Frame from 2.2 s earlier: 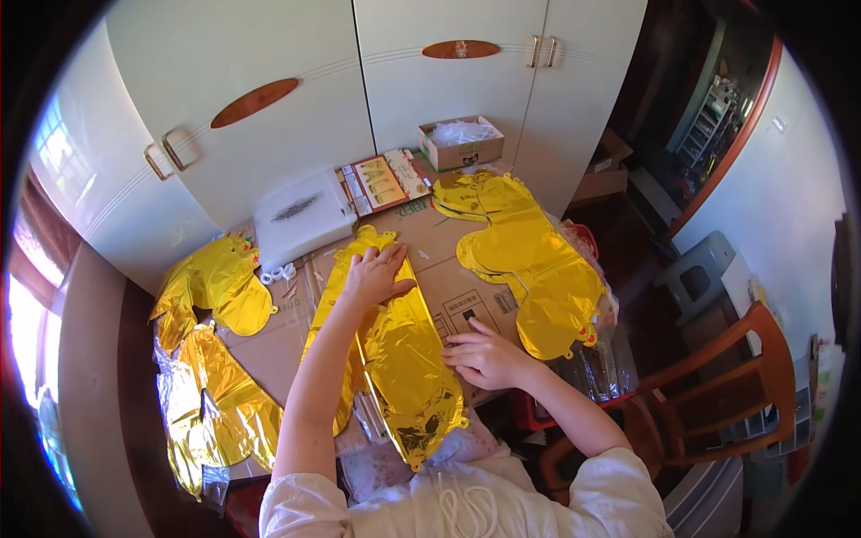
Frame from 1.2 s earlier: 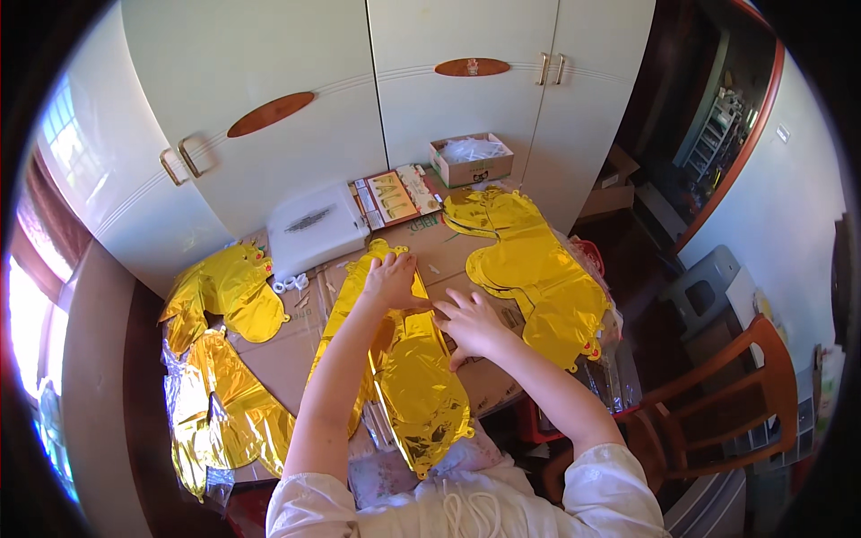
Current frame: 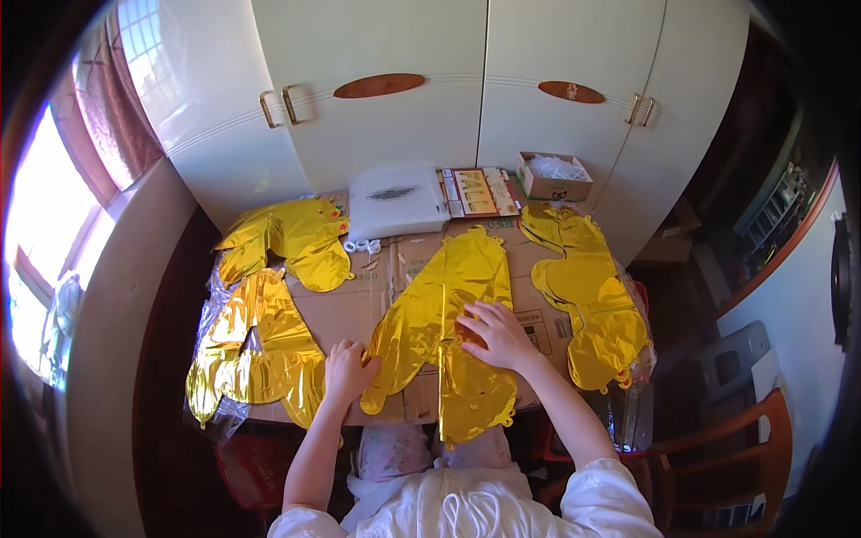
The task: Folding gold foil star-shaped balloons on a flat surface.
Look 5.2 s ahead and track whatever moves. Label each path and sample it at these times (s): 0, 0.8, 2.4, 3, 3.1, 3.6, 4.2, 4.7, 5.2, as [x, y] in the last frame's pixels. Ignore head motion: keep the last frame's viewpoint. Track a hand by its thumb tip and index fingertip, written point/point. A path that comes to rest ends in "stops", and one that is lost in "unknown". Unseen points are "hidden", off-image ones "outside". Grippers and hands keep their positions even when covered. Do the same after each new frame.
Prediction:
gold foil balloon: [451, 330] [476, 320] [474, 331] stops
left hand: [380, 357]/[360, 357] [479, 376]/[466, 370] [444, 294]/[440, 264] [451, 302]/[447, 269] [451, 303]/[447, 269] [452, 311]/[447, 270] unknown
right hand: [465, 345]/[462, 317] [470, 338]/[470, 317] [495, 338]/[496, 332] [494, 348]/[490, 345] [494, 349]/[490, 346] [494, 352]/[489, 348] [448, 370]/[438, 351] [449, 375]/[433, 363] [448, 375]/[441, 347]

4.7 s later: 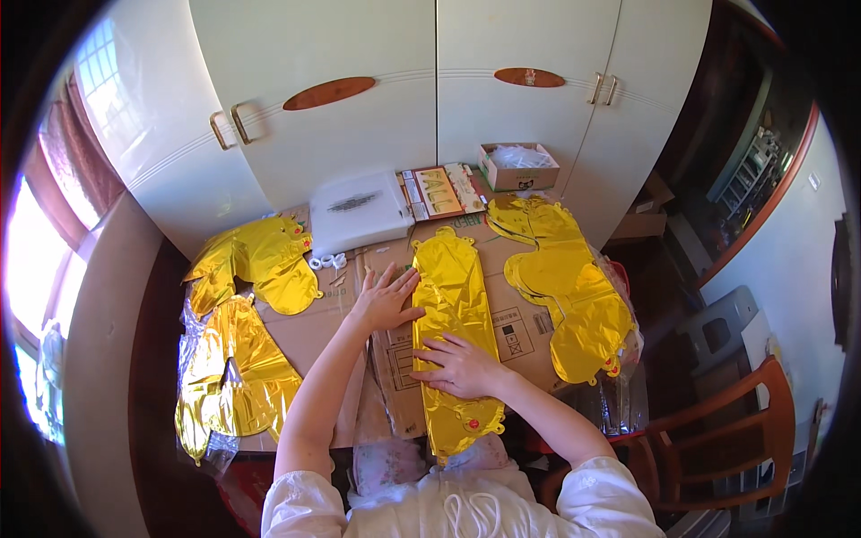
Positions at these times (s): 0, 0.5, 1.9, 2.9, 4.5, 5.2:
left hand: [422, 313]/[415, 272] [409, 331]/[412, 301] [431, 429]/[432, 402] [422, 405]/[418, 382] [407, 294]/[403, 280] [403, 275]/[400, 264]
right hand: [431, 385]/[414, 374] [430, 384]/[419, 357] stops

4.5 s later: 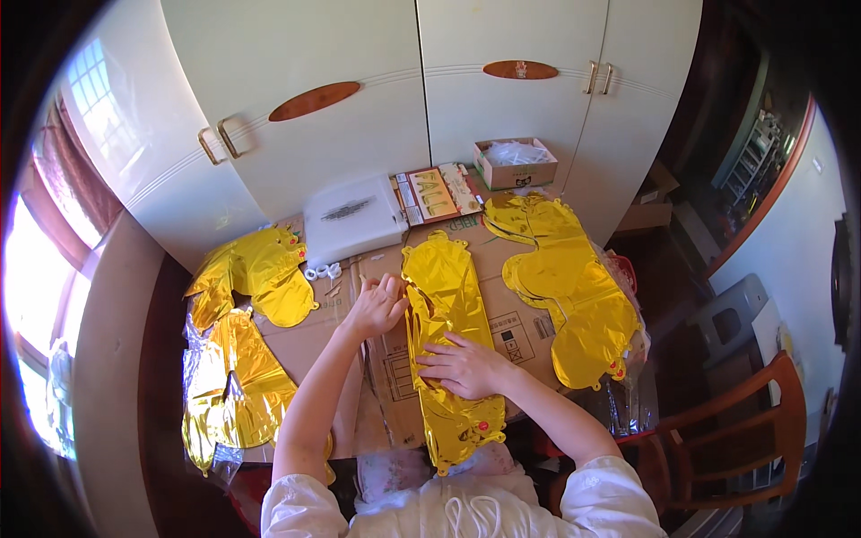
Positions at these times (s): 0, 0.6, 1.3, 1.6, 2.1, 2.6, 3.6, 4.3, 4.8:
left hand: [404, 301]/[400, 288] [400, 282]/[396, 271] [413, 293]/[404, 266] [424, 325]/[419, 286] unknown

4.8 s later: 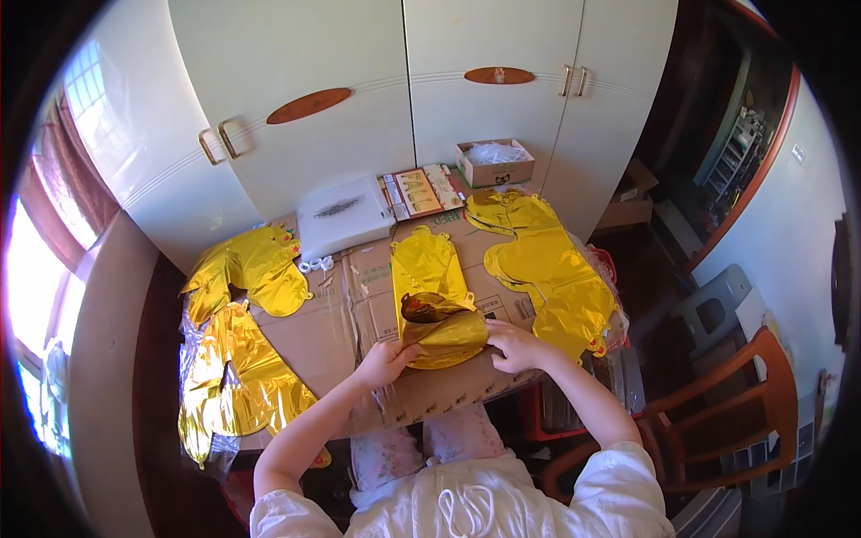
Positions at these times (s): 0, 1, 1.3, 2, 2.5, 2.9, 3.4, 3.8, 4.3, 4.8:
gold foil balloon: [436, 307] [432, 292] [432, 292] [430, 288] [431, 288] stops
left hand: [417, 348]/[410, 355] [411, 351]/[404, 343] [408, 330]/[399, 334] [405, 317]/[400, 326] [404, 316]/[398, 325] [405, 313]/[398, 318] [403, 329]/[393, 317] [404, 322]/[392, 314] [403, 329]/[389, 314] [453, 373]/[431, 331]
right hand: [490, 358]/[473, 339] [469, 338]/[474, 334] [467, 328]/[479, 333] [463, 315]/[471, 318] [466, 319]/[474, 304] [470, 320]/[472, 305] [470, 320]/[470, 315] stops

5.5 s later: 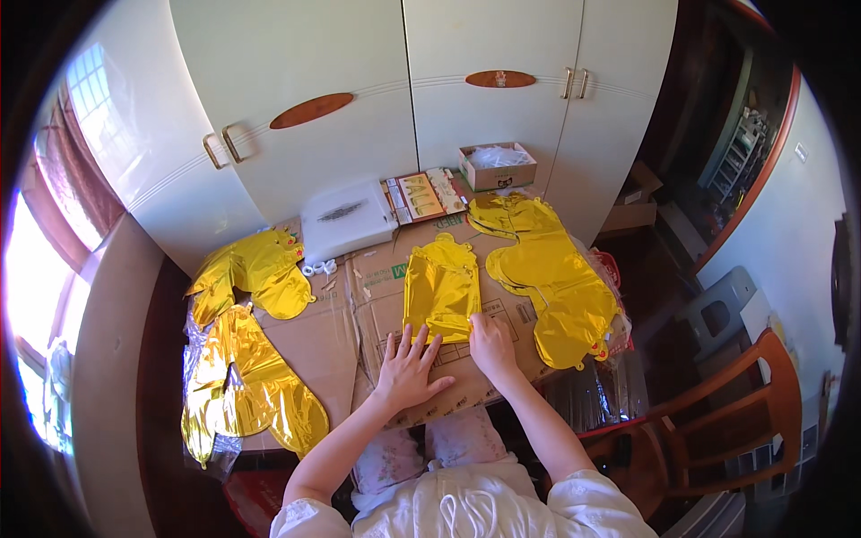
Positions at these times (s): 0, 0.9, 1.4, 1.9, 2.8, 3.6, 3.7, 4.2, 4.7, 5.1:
gold foil balloon: [443, 292] [443, 293] [445, 292] [437, 350] [438, 368] [437, 367] [439, 374] [439, 378] [436, 350] [434, 348]
right hand: [475, 328]/[475, 323] [482, 330]/[487, 320] [462, 356]/[463, 329] [476, 413]/[462, 396] [478, 419]/[472, 407] [481, 396]/[461, 389] [480, 393]/[463, 382] [485, 391]/[465, 380] [485, 358]/[460, 349] [430, 396]/[413, 376]

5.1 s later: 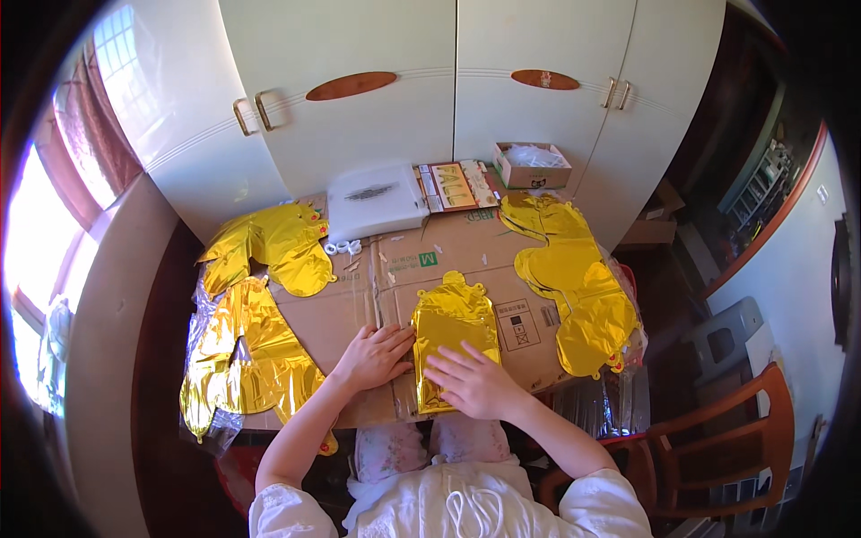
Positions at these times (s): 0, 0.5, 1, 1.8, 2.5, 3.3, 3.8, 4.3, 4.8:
gold foil balloon: [456, 342] [456, 340] [460, 339] [458, 347] [453, 373] [450, 350] [445, 346] stops
left hand: [410, 364]/[411, 338] [410, 352]/[411, 327] [419, 354]/[428, 326] [442, 384]/[454, 356] [437, 438]/[450, 390] [417, 379]/[411, 381] [414, 361]/[404, 357] [410, 355]/[400, 351] [411, 353]/[399, 342]
right hand: [447, 390]/[432, 368] [435, 399]/[420, 374] [437, 395]/[424, 373] [496, 326]/[490, 313] [499, 411]/[474, 389] [486, 364]/[495, 360] [481, 357]/[489, 350] [482, 354]/[484, 342] [481, 354]/[479, 349]

